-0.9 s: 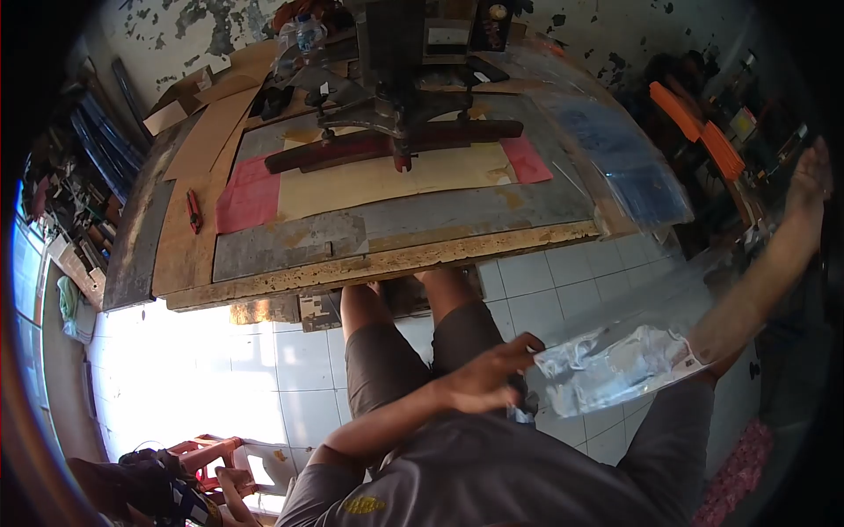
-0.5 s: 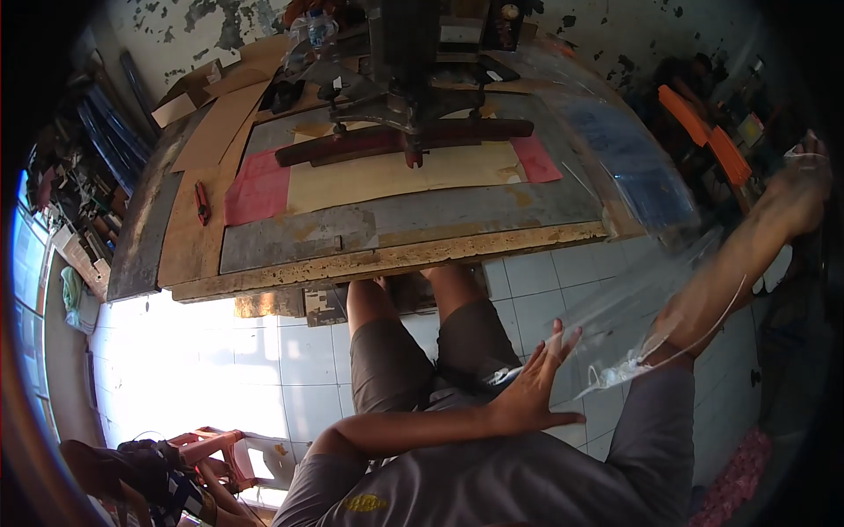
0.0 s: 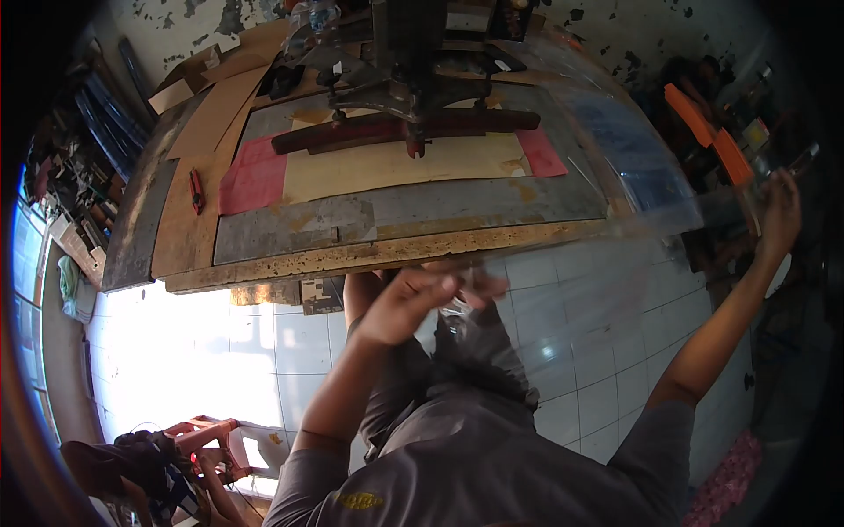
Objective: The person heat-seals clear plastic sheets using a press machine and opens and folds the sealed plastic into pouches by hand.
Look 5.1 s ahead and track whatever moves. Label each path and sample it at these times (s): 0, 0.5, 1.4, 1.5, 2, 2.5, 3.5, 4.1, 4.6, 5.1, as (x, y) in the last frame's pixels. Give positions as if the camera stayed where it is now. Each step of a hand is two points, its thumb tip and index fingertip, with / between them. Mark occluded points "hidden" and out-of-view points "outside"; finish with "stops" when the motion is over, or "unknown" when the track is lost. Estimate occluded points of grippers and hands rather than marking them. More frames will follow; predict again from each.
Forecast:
clear plastic pouch: (593, 283) (516, 281) (489, 291) (489, 294) (499, 315) (495, 310) (502, 306) (477, 262) (453, 230) (471, 260)
left hand: (455, 285)/(473, 304) (363, 220)/(404, 267) (431, 255)/(433, 284) (433, 253)/(432, 288) (436, 265)/(441, 291) (495, 306)/(504, 297) (419, 290)/(403, 261) (386, 231)/(380, 211) (362, 212)/(360, 199) (380, 247)/(379, 238)
right hand: (774, 176)/(778, 171) (725, 248)/(731, 235) (601, 296)/(598, 284) (606, 303)/(604, 289) (608, 284)/(603, 278) (492, 327)/(510, 270) (590, 264)/(585, 255) (576, 195)/(567, 192) (537, 183)/(532, 190) (567, 201)/(559, 203)

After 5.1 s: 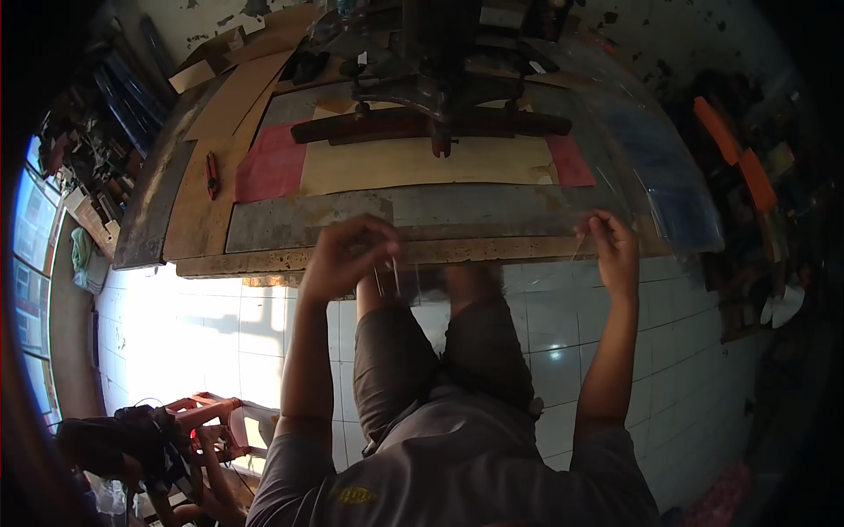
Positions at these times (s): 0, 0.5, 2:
clear plastic pouch: (491, 270) (652, 357) (471, 345)
left hand: (397, 251)/(396, 241) (571, 392)/(588, 352) (432, 363)/(439, 374)
right hand: (594, 217)/(585, 217) (734, 301)/(727, 315) (486, 369)/(488, 363)

